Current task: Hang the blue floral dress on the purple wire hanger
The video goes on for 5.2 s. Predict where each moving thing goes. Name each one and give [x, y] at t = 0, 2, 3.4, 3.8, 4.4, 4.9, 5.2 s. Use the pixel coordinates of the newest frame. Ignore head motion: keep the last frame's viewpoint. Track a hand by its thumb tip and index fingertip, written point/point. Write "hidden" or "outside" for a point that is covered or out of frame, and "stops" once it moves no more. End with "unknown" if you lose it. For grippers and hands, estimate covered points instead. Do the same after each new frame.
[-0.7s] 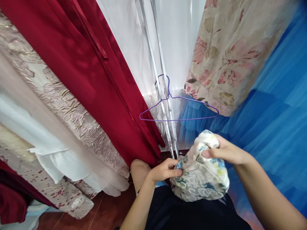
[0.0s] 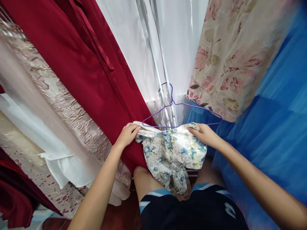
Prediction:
blue floral dress: [170, 155] [191, 150] [172, 152] [166, 149] [170, 145] [170, 152] [170, 151]
purple wire hanger: [177, 112] hidden [167, 115] stops
left hand: [139, 130]/[140, 133] [161, 105]/[158, 108] unknown

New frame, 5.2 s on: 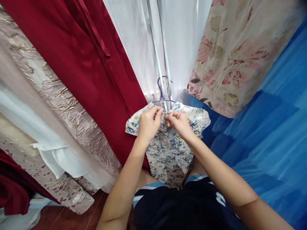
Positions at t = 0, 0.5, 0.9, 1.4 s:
blue floral dress: [168, 144] [179, 130] [182, 146] [199, 167]
left hand: [161, 109]/[163, 111] [134, 125]/[136, 126] [171, 135]/[172, 137] [192, 165]/[193, 158]
right hand: [164, 116]/[166, 122] [175, 134]/[176, 138] [182, 152]/[181, 145] [200, 137]/[196, 139]

